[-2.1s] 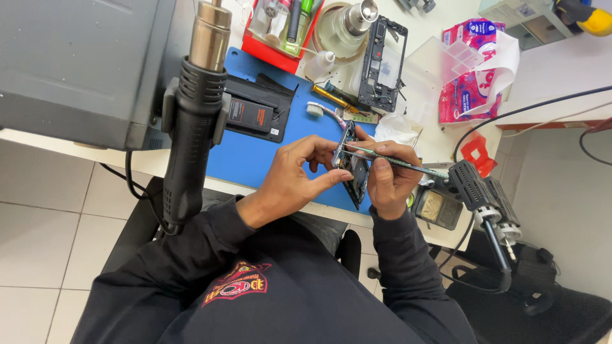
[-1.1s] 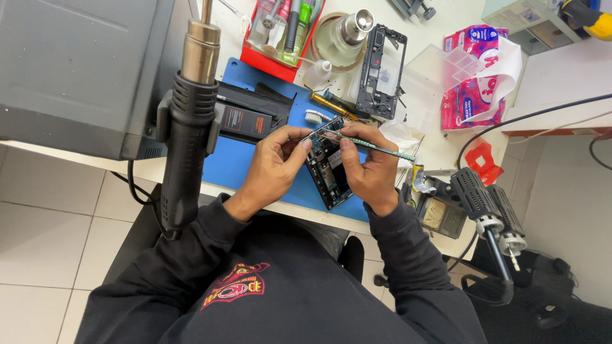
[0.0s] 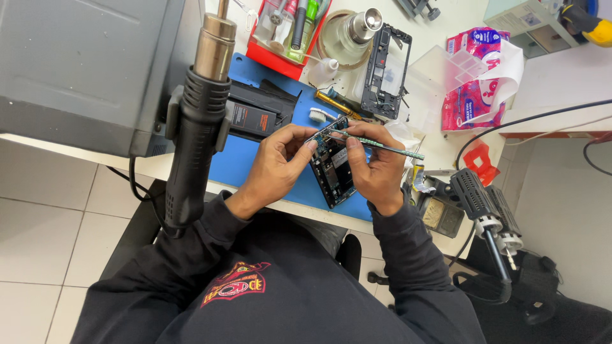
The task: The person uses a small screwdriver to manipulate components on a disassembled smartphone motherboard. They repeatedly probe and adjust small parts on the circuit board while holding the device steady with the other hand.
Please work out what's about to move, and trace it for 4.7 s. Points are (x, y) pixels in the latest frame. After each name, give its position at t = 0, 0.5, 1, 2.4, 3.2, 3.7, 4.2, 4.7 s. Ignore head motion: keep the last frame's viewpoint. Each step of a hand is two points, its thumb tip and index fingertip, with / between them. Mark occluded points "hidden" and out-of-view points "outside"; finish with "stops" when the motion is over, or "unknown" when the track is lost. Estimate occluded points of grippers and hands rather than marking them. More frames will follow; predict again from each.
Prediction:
green patterned tweezers: (377, 144) (375, 142) (360, 164) (365, 157) stops
right hand: (353, 136)/(352, 129) (350, 135)/(349, 129) (337, 151)/(336, 144) (345, 149)/(344, 143) stops

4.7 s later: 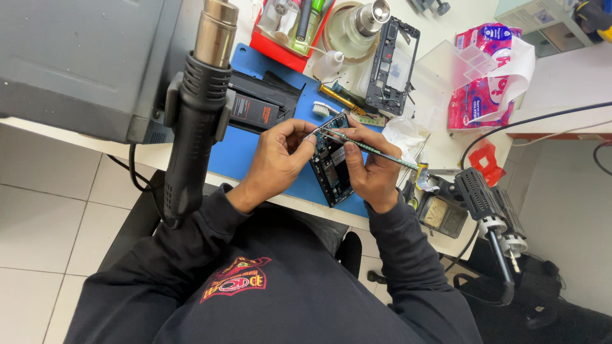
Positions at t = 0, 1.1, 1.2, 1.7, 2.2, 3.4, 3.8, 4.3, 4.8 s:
green patterned tweezers: (369, 149) (371, 149) (371, 149) (370, 151) (369, 151) (367, 155) (367, 156) (364, 159) (374, 163)

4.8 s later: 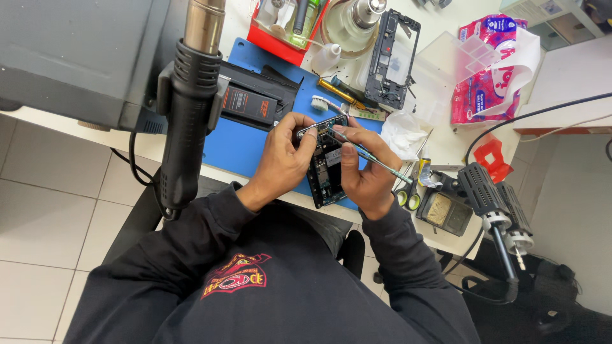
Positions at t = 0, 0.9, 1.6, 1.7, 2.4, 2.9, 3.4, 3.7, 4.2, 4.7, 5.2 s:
green patterned tweezers: (369, 157) (379, 156) (364, 134) (365, 132) (352, 139) (368, 140) (367, 140) (367, 141) (369, 139) stops
right hand: (348, 143)/(345, 137) (358, 146)/(355, 140) (341, 124)/(339, 117) (339, 123)/(338, 118) (326, 128)/(324, 122) (347, 132)/(345, 125) (338, 131)/(339, 127) (338, 132)/(339, 127) (341, 131)/(339, 129) (346, 131)/(344, 128) (346, 133)/(344, 129)

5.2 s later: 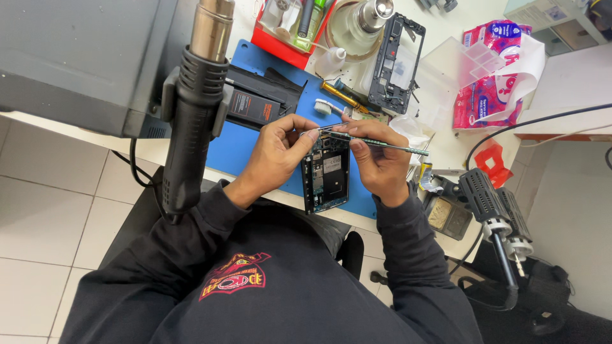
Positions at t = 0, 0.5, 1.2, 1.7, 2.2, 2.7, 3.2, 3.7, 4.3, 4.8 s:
green patterned tweezers: (379, 143) (383, 143) (387, 135) (405, 131) (408, 136) (410, 142) (403, 147) (379, 149) (369, 151) (371, 149)
tiny phone module with flex connector: hidden hidden hidden (349, 132) (358, 143) (355, 148) (353, 153) hidden hidden hidden
left hand: (316, 133)/(320, 128) (316, 135)/(320, 128) (318, 133)/(322, 128) (314, 121)/(321, 132) stops
right hand: (351, 139)/(349, 135) (358, 137)/(356, 132) (358, 135)/(359, 129) (391, 126)/(382, 128) (390, 130)/(386, 138) (388, 137)/(386, 134) (376, 139)/(378, 131) (351, 139)/(351, 131) (345, 142)/(345, 133) (347, 143)/(348, 134)

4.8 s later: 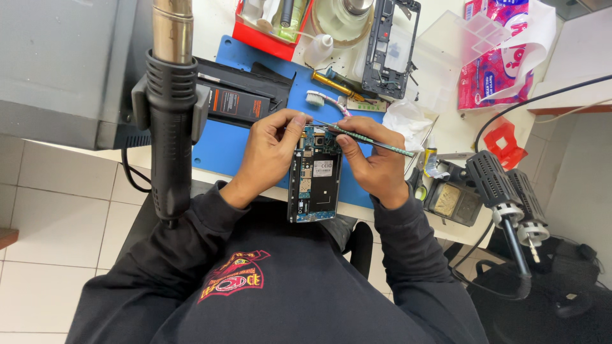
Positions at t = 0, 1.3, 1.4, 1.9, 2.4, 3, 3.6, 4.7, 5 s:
green patterned tweezers: (365, 140) (370, 138) (370, 137) (375, 138) (372, 136) (367, 138) (366, 139) (406, 138) (401, 150)
right hand: (340, 135)/(340, 126) (343, 132)/(343, 122) (344, 132)/(343, 122) (346, 132)/(345, 122) (343, 133)/(342, 123) (339, 132)/(340, 123) (338, 133)/(338, 125) (380, 135)/(380, 132) (378, 149)/(377, 143)

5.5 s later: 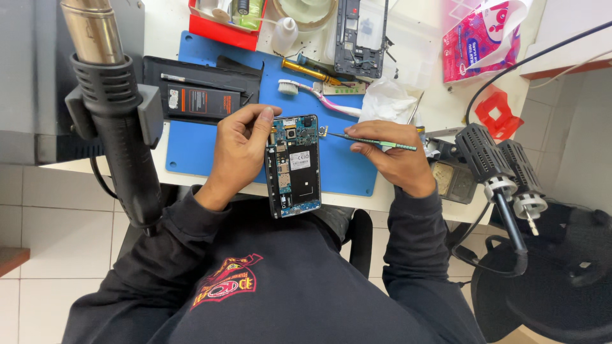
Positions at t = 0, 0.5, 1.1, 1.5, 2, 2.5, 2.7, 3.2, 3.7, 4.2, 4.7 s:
green patterned tweezers: (374, 142) (371, 145) (365, 122) (362, 114) (378, 134) (341, 155) (336, 157) stops
tiny phone module with flex connector: (323, 131) (323, 131) (323, 131) (324, 132) (319, 115) (295, 122) (292, 123) stops
left hand: (267, 106)/(282, 108) (266, 110)/(279, 107) (266, 111)/(280, 109) (271, 109)/(282, 104) (270, 109)/(280, 103) (269, 110)/(276, 98) (269, 111)/(276, 97) (269, 110)/(273, 95) stops
right hand: (351, 143)/(347, 135) (348, 147)/(347, 139) (343, 129)/(339, 123) (341, 124)/(338, 118) (353, 131)/(360, 119) (313, 148)/(323, 138) (309, 149)/(319, 140) stops

